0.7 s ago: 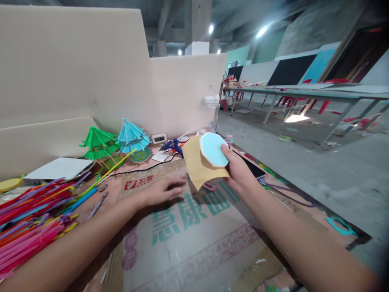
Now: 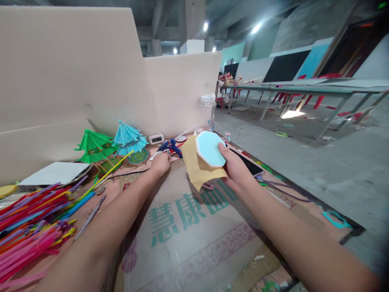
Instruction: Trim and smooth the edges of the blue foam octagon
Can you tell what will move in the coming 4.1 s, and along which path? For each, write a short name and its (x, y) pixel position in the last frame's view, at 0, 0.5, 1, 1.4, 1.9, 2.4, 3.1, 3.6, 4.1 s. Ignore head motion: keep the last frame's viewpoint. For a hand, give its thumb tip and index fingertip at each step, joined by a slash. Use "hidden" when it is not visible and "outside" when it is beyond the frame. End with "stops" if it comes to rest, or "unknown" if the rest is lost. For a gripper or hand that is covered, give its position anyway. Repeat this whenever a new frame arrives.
blue foam octagon: (211, 149) (211, 148) (214, 144) (216, 144) (187, 179) (182, 183) (177, 178) (181, 191) (177, 192)
yellow sandpaper sheet: (198, 164) (200, 164) (201, 159) (203, 159) (181, 195) (169, 198) (167, 201) (163, 200) (162, 199)
translucent plastic sheet: (187, 231) (187, 231) (179, 231) (181, 234) (174, 221) (175, 217) stops
left hand: (175, 161)/(172, 159) (205, 278)/(213, 245) outside/(266, 261) (202, 272)/(207, 225) (157, 208)/(161, 198) (176, 246)/(178, 224) (176, 233)/(177, 212) stops
right hand: (217, 142)/(211, 145) (218, 141)/(212, 143) (222, 139)/(215, 140) (222, 139)/(214, 139) (187, 174)/(189, 178) (182, 184)/(185, 180) (173, 186)/(177, 185) (175, 198)/(183, 204) (170, 200)/(176, 204)

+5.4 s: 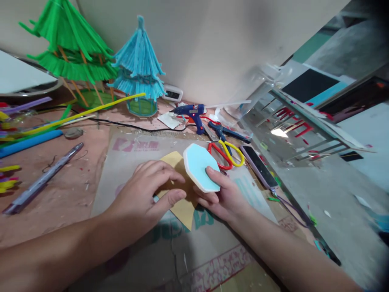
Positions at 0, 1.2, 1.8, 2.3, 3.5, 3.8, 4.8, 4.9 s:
blue foam octagon: (202, 168) (194, 166) (201, 179) (198, 149) (202, 176) (211, 165) (193, 163) (203, 188)
yellow sandpaper sheet: (177, 188) (183, 189) (180, 183) (185, 189) (187, 191) (187, 182) (182, 183) (181, 177)
left hand: (181, 187)/(182, 184) (180, 211)/(183, 195) (179, 210)/(182, 196) (180, 211)/(182, 197) (180, 177)/(173, 188) (180, 205)/(182, 194) (175, 209)/(182, 191) (174, 210)/(183, 191)
right hand: (205, 167)/(201, 180) (190, 180)/(190, 181) (190, 188)/(188, 183) (186, 160)/(192, 165) (205, 177)/(197, 170) (205, 169)/(206, 172) (187, 173)/(186, 175) (192, 190)/(190, 194)

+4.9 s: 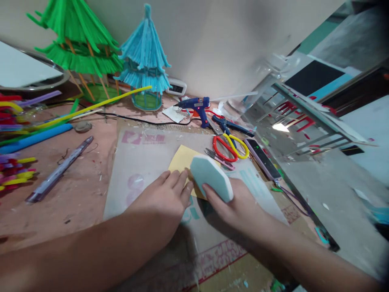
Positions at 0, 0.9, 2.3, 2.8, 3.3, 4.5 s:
blue foam octagon: (211, 178) (199, 142) (220, 163) (213, 169) (215, 185) (204, 176)
yellow sandpaper sheet: (189, 169) (196, 176) (199, 196) (194, 193) (191, 192) (189, 193)
left hand: (183, 200)/(191, 182) (188, 199)/(191, 184) (185, 193)/(186, 167) (186, 197)/(188, 177) stops
right hand: (201, 180)/(199, 184) (194, 146)/(199, 151) (217, 168)/(213, 163) (205, 177)/(206, 176) (207, 189)/(203, 179) (198, 187)/(193, 165)

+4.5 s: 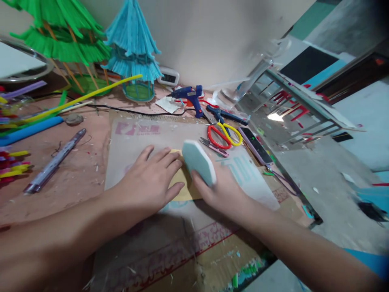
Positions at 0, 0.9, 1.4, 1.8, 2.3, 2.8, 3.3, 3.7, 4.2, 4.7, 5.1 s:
blue foam octagon: (199, 162) (203, 157) (204, 152) (211, 151) (206, 155) (199, 164) (193, 161) (212, 150) (187, 144) (188, 135) (160, 98)
yellow sandpaper sheet: (185, 178) (221, 178) stops
red and yellow scissors: (221, 132) (221, 132) (221, 132) (221, 132) (221, 132) (221, 132) (221, 132) (218, 131) (230, 141) stops
left hand: (183, 181)/(182, 164) (189, 175)/(182, 163) (185, 163)/(177, 173) (185, 163)/(184, 161) (176, 150)/(178, 157) (189, 160)/(179, 169) (194, 157)/(185, 149) (223, 134)/(197, 122) (186, 133)/(175, 124) (183, 114)/(178, 114) (147, 78)/(148, 80)
right hand: (193, 173)/(188, 152) (204, 159)/(200, 166) (220, 157)/(207, 164) (216, 156)/(213, 151) (205, 170)/(193, 176) (223, 158)/(213, 158) (230, 155)/(215, 151) (223, 137)/(219, 124) (236, 147)/(230, 126) stops

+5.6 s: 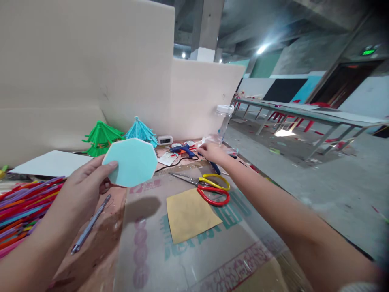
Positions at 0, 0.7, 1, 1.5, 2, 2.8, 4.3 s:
blue foam octagon: (140, 168) (125, 158) (124, 159) (124, 159) (147, 174) (186, 194) (174, 194)
red and yellow scissors: (205, 187) (205, 187) (205, 187) (205, 187) (201, 193) (204, 213) (204, 213)
small craft knife: hidden hidden hidden hidden hidden (212, 189) (185, 177)
right hand: (197, 150)/(199, 155) (187, 159)/(186, 152) (185, 160)/(185, 153) (213, 167)/(210, 164) (212, 198)/(200, 187) (206, 193)/(206, 192) (193, 178)/(177, 169)

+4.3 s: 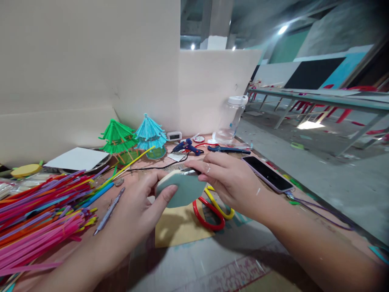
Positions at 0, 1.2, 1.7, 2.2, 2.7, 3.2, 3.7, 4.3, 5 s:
small craft knife: (189, 171) (203, 158) (190, 172) (191, 168) (192, 172) (190, 177) (190, 176) (188, 179) (193, 176)
left hand: (174, 187)/(174, 182) (178, 179)/(173, 180) (177, 188)/(175, 187) (179, 187)/(177, 185) (178, 187)/(176, 186) (174, 191)/(177, 187) stops
right hand: (199, 173)/(184, 164) (209, 161)/(194, 152) (200, 174)/(185, 165) (201, 168)/(187, 162) (199, 172)/(187, 164) (195, 182)/(183, 175) (195, 179)/(184, 175) (193, 182)/(183, 177) (198, 178)/(185, 174)

